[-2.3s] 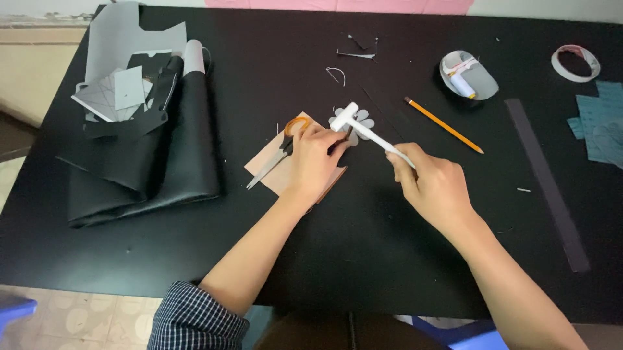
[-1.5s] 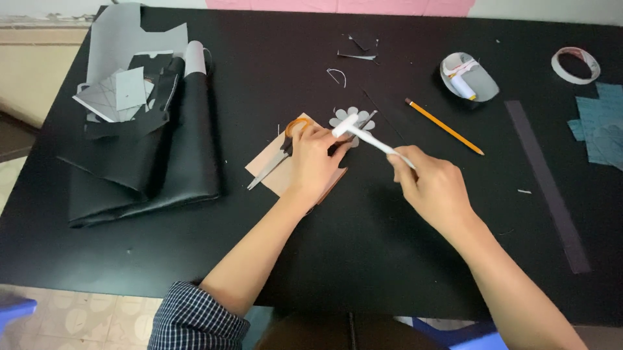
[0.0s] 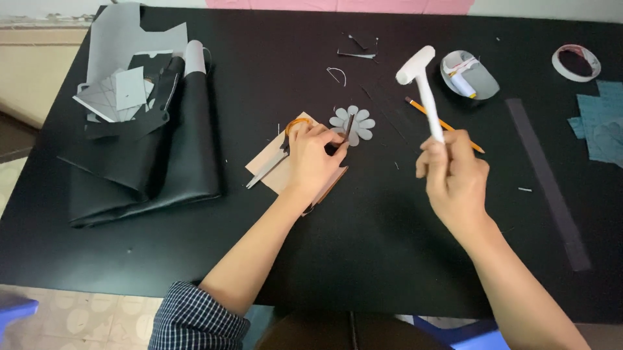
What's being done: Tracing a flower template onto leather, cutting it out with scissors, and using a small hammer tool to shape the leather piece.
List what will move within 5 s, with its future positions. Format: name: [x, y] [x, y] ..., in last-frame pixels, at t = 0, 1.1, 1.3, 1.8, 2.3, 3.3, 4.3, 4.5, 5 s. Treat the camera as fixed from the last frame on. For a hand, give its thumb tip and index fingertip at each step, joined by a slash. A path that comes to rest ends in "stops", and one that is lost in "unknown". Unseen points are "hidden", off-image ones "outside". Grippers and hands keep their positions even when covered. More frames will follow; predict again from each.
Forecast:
small white mallet: [427, 99] [408, 170] [408, 167] [400, 173] [383, 170] [387, 161] [384, 163] [384, 162] [472, 145]
thin metal punch: [349, 127] [388, 161] hidden hidden hidden [380, 152] [377, 152] [378, 153] [368, 143]
gray flower template: [352, 124] [384, 150] [385, 151] [363, 128] stops
small black and brown leather piece: [332, 149] [358, 171] [367, 167] [365, 170] [360, 171] [364, 169] [363, 169] [357, 169] [350, 161]
left hand: [348, 143]/[343, 142] [376, 176]/[374, 174] [358, 163]/[375, 158] [367, 166]/[367, 155] [370, 175]/[369, 169] [369, 170]/[365, 167] [363, 167]/[371, 163] [372, 175]/[373, 169] [367, 164]/[360, 163]
right hand: [428, 145]/[419, 148] [385, 164]/[384, 162] [389, 163]/[387, 162] [386, 169]/[384, 169] [380, 168]/[384, 173] [371, 155]/[381, 165] [369, 159]/[378, 169] [371, 160]/[380, 169] [497, 114]/[458, 136]

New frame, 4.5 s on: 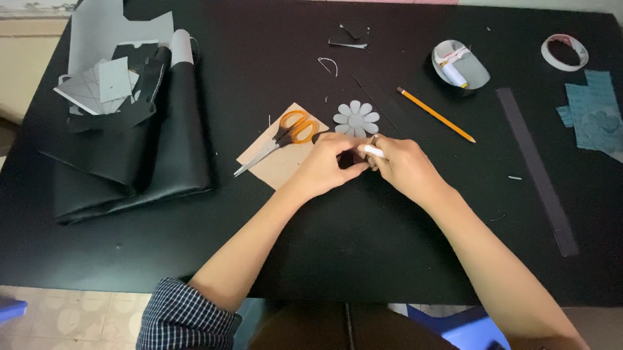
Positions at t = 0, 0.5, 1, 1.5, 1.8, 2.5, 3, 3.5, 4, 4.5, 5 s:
small white mallet: [377, 152] [464, 132] [394, 104] [375, 126] [379, 110] [381, 106] [371, 119] [365, 125] [409, 96] [379, 107] [380, 112]
thin metal punch: [371, 142] [360, 132] [347, 125] [346, 125] [345, 123] [337, 119] stops
small black and brown leather piece: [349, 158] [342, 151] [327, 143] [328, 143] [327, 142] [319, 138] stops
left hand: [365, 164]/[366, 158] [359, 154]/[353, 153] [344, 139]/[342, 137] [345, 137]/[344, 133] [342, 135]/[341, 131] [336, 130]/[335, 125] stops
right hand: [363, 149]/[372, 159] [488, 99]/[449, 123] [412, 132]/[405, 117] [394, 151]/[390, 141] [400, 143]/[395, 136] [396, 148]/[396, 145] [390, 148]/[392, 148] [388, 150]/[391, 155] [416, 141]/[409, 148] [396, 145]/[395, 156] [397, 150]/[400, 156]

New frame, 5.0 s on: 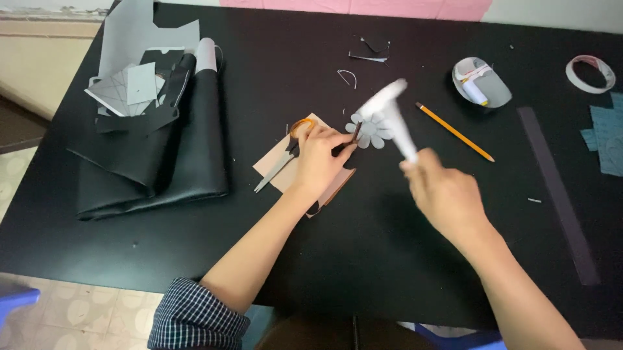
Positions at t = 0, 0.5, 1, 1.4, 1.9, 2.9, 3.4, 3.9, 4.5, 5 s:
small white mallet: [399, 128] [390, 133] [385, 140] [389, 131] [407, 120] [378, 148] [382, 135] [392, 127] [478, 151] [417, 178]
thin metal punch: [356, 132] [356, 132] [356, 135] [356, 132] [356, 133] [363, 146] [363, 145] [365, 144] [389, 165] [390, 174]
small black and brown leather piece: [338, 150] [338, 150] [339, 151] [338, 151] [337, 150] [345, 156] [344, 156] [344, 156] [365, 176] [371, 180]
left hand: [356, 145]/[353, 139] [355, 145]/[353, 138] [355, 144]/[353, 139] [355, 145]/[353, 139] [355, 144]/[353, 138] [362, 152]/[363, 147] [361, 152]/[363, 147] [363, 150]/[365, 145] [384, 177]/[383, 173] [390, 186]/[387, 180]
right hand: [414, 167]/[417, 173] [408, 166]/[411, 174] [406, 170]/[410, 179] [406, 165]/[408, 176] [415, 165]/[412, 175] [403, 168]/[408, 181] [406, 167]/[407, 177] [413, 162]/[408, 168] [454, 148]/[443, 138] [400, 171]/[396, 168]

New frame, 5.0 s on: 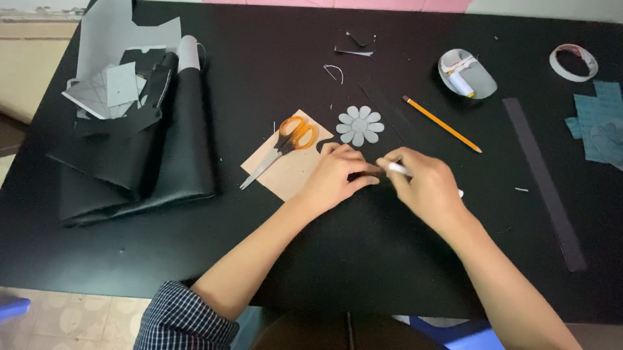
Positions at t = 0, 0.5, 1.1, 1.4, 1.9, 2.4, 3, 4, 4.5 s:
small white mallet: [405, 172] [400, 166] [424, 152] [398, 157] [394, 156] [390, 159] [388, 160] [459, 159] [429, 108]
thin metal punch: [379, 169] [380, 165] [394, 162] [383, 163] [380, 159] [379, 155] [377, 155] [374, 152] [343, 121]
small black and brown leather piece: [360, 175] [362, 173] [364, 172] [366, 169] [366, 169] [365, 170] [365, 169] [349, 165] [323, 146]
left hand: [379, 181]/[376, 175] [370, 175]/[372, 168] [366, 169]/[372, 171] [366, 161]/[367, 158] [366, 168]/[365, 167] [365, 167]/[365, 169] [365, 168]/[365, 167] [369, 170]/[364, 171] [344, 143]/[341, 138]
right hand: [388, 165]/[384, 163] [388, 162]/[384, 165] [401, 140]/[400, 154] [376, 152]/[387, 162] [373, 152]/[382, 160] [369, 155]/[380, 164] [369, 155]/[377, 165] [506, 115]/[459, 151] [431, 129]/[421, 129]

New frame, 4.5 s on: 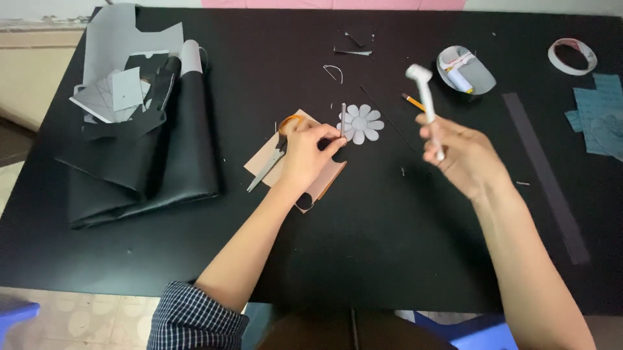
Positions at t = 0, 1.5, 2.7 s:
small white mallet: [428, 105] [371, 125] [388, 110]
right hand: [430, 125]/[421, 126] [398, 158]/[396, 157] [416, 152]/[413, 165]

